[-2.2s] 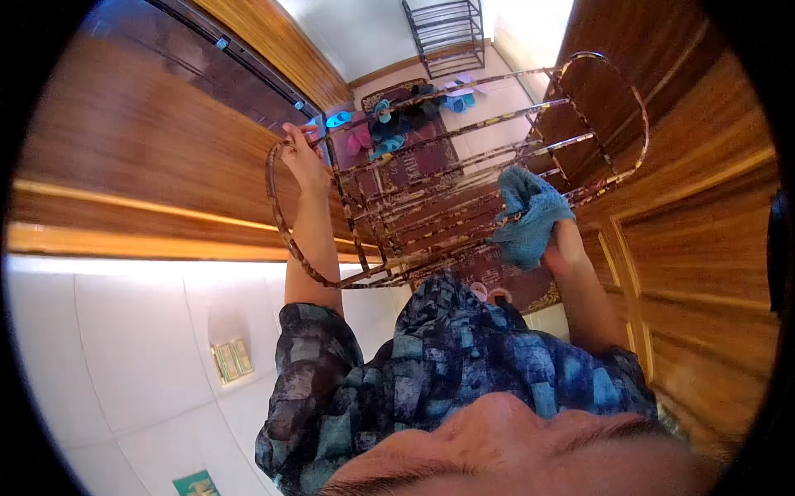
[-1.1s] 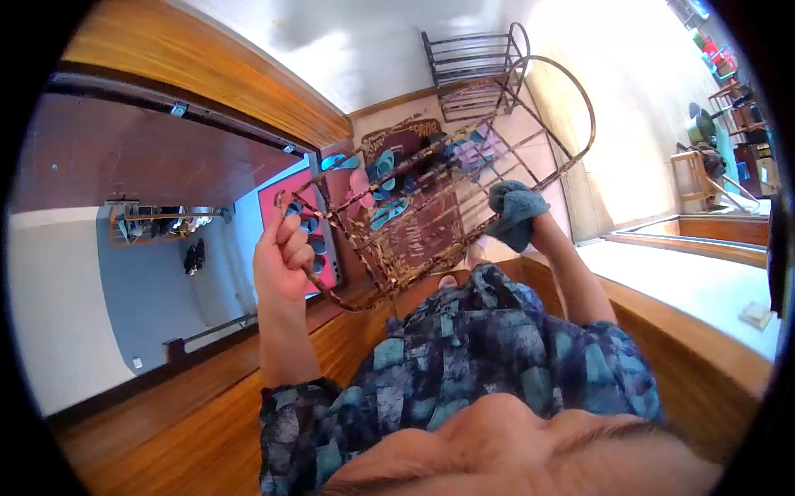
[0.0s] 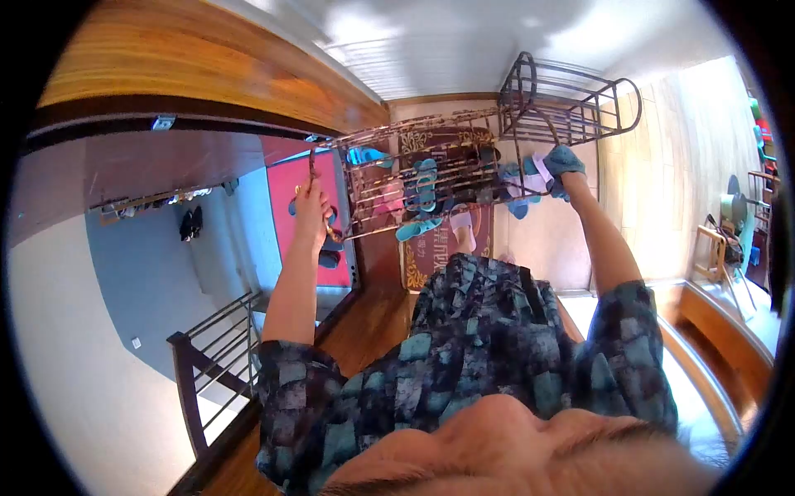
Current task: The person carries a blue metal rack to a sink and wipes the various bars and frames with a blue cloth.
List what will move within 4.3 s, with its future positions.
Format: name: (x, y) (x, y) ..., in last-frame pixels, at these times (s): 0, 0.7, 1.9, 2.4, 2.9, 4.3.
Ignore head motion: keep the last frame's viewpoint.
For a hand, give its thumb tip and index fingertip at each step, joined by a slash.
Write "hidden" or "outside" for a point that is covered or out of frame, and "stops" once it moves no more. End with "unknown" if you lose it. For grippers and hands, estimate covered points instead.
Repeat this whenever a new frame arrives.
brown patterned metal rack: (429, 174) (436, 143) (438, 140) (437, 125) (423, 115) (423, 115)
blue floral metal rack: (559, 103) (559, 103) (559, 103) (559, 103) (590, 98) (706, 242)
blue cloth: (563, 165) (555, 124) (540, 141) (553, 146) (649, 141) (684, 314)
left hand: (318, 180)/(322, 175) (327, 126)/(323, 115) (346, 112)/(348, 111) (372, 126)/(357, 121) (548, 95)/(538, 93) (705, 129)/(696, 140)
right hand: (551, 158)/(550, 161) (548, 124)/(544, 117) (536, 143)/(536, 141) (552, 145)/(554, 142) (641, 134)/(640, 138) (683, 311)/(687, 308)

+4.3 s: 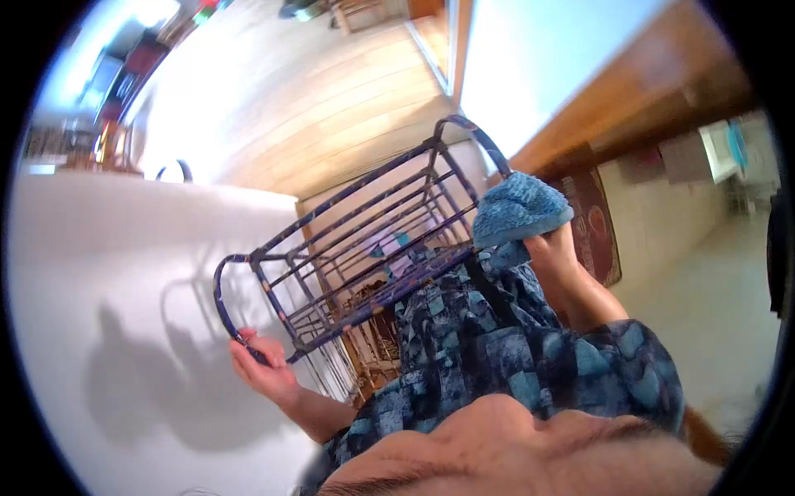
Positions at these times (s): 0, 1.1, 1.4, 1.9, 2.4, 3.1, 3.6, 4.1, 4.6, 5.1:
blue floral metal rack: (373, 248) (581, 207) (578, 203) (581, 198) (585, 192) (589, 173) (573, 157) (576, 162) (590, 164) (582, 156)
blue cloth: (519, 215) (691, 307) (697, 299) (699, 291) (701, 282) (729, 280) (647, 237) (670, 279) (595, 112) (657, 215)
left hand: (228, 345)/(249, 331) (578, 100)/(599, 142) (583, 112)/(604, 151) unknown
right hand: (513, 219)/(508, 206) (699, 306)/(703, 299) (709, 304)/(711, 296) unknown

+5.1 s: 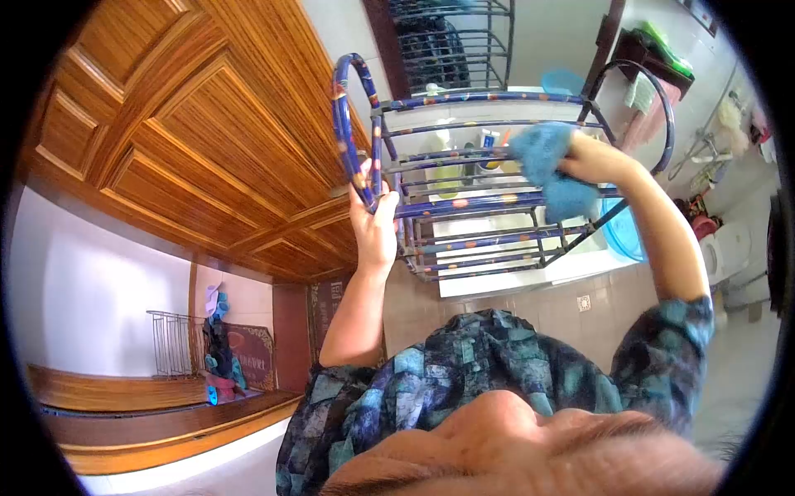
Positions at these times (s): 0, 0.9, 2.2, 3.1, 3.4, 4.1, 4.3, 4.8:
blue floral metal rack: (484, 174) (484, 172) (523, 192) (509, 195) (517, 194) (513, 193) (506, 178) (535, 185)
blue cloth: (549, 164) (349, 79) (592, 124) (447, 123) (406, 141) (614, 103) (707, 128) (667, 113)
left hand: (393, 193)/(373, 161) (387, 197)/(374, 166) (408, 187)/(414, 169) (390, 186)/(363, 166) (397, 190)/(404, 174) (392, 193)/(394, 176) (391, 193)/(388, 179) (586, 215)/(583, 148)
right hand: (550, 162)/(535, 153) (331, 68)/(318, 59) (602, 127)/(586, 111) (448, 86)/(437, 87) (439, 156)/(425, 131) (651, 102)/(648, 74) unknown

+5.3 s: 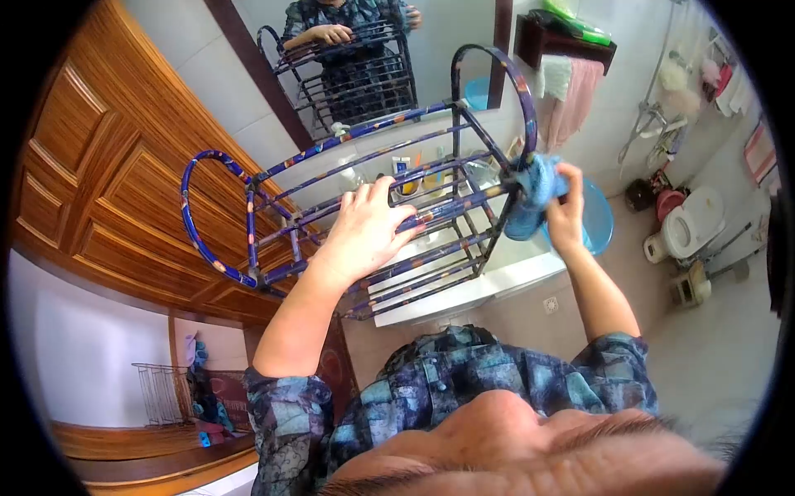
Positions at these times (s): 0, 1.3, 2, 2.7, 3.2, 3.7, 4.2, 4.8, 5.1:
blue floral metal rack: (379, 205) (380, 186) (385, 193) (397, 187) (397, 184) (352, 210) (344, 216) (349, 203) (343, 205)
blue cloth: (534, 193) (519, 69) (463, 95) (501, 146) (560, 221) (380, 243) (362, 251) (290, 231) (347, 189)
left hand: (418, 229)/(408, 214) (406, 239)/(414, 217) (399, 245)/(414, 219) (420, 230)/(417, 204) (424, 242)/(408, 194) (251, 244)/(264, 243) (262, 245)/(248, 219) (260, 244)/(250, 219) (264, 248)/(268, 232)
right hand: (543, 189)/(554, 167) (494, 101)/(493, 67) (458, 79)/(458, 77) (527, 144)/(503, 141) (537, 245)/(543, 220) (362, 287)/(352, 272) (397, 233)/(372, 217) (322, 207)/(282, 214) (331, 184)/(328, 180)

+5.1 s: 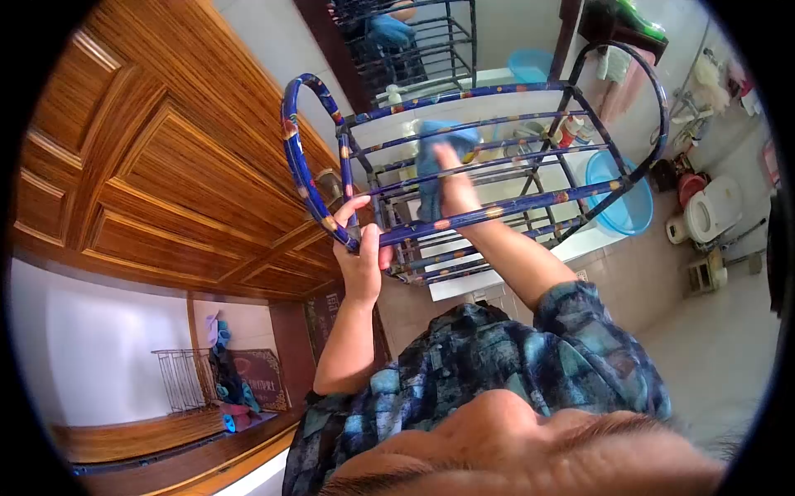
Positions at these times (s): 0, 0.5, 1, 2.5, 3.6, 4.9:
blue floral metal rack: (472, 174) (465, 181) (466, 185) (479, 184) stops
blue cloth: (441, 155) (457, 148) (434, 159) (485, 214) (521, 177) (528, 254)
left hand: (368, 223)/(368, 201) (398, 239)/(360, 224) (365, 236)/(354, 209) (381, 223)/(371, 214) (376, 220)/(369, 213) (372, 216)/(367, 209)
right hand: (426, 148)/(416, 143) (473, 164)/(462, 146) (433, 153)/(435, 144) (511, 229)/(500, 218) (547, 168)/(539, 151) (531, 271)/(540, 251)

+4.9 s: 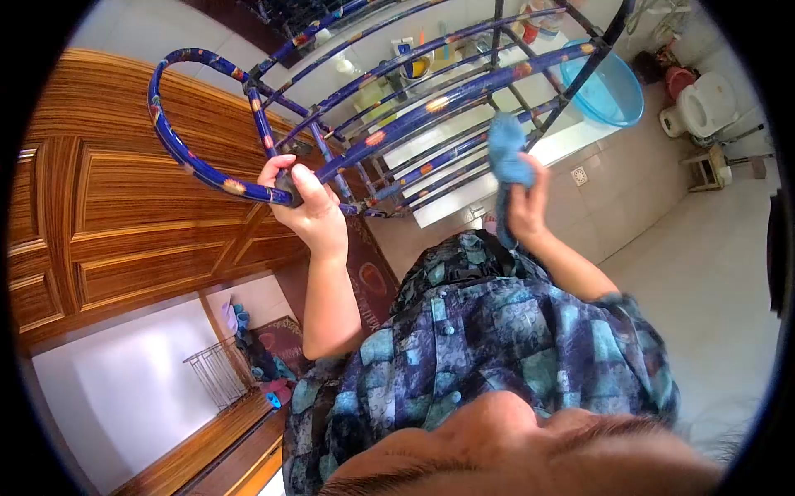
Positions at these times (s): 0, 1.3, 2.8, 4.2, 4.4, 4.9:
blue floral metal rack: (416, 87) (425, 87) (410, 69) (397, 74) stops
blue cloth: (508, 159) (369, 147) (483, 76) (371, 186) (341, 130) (379, 182)
left hand: (292, 165)/(287, 159) (305, 170)/(301, 161) (296, 184)/(284, 174) (308, 192)/(298, 185) stops
right hand: (516, 179)/(522, 154) (371, 185)/(350, 176) (487, 79)/(482, 62) (373, 196)/(364, 183) (358, 128)/(360, 114) (369, 195)/(359, 190)

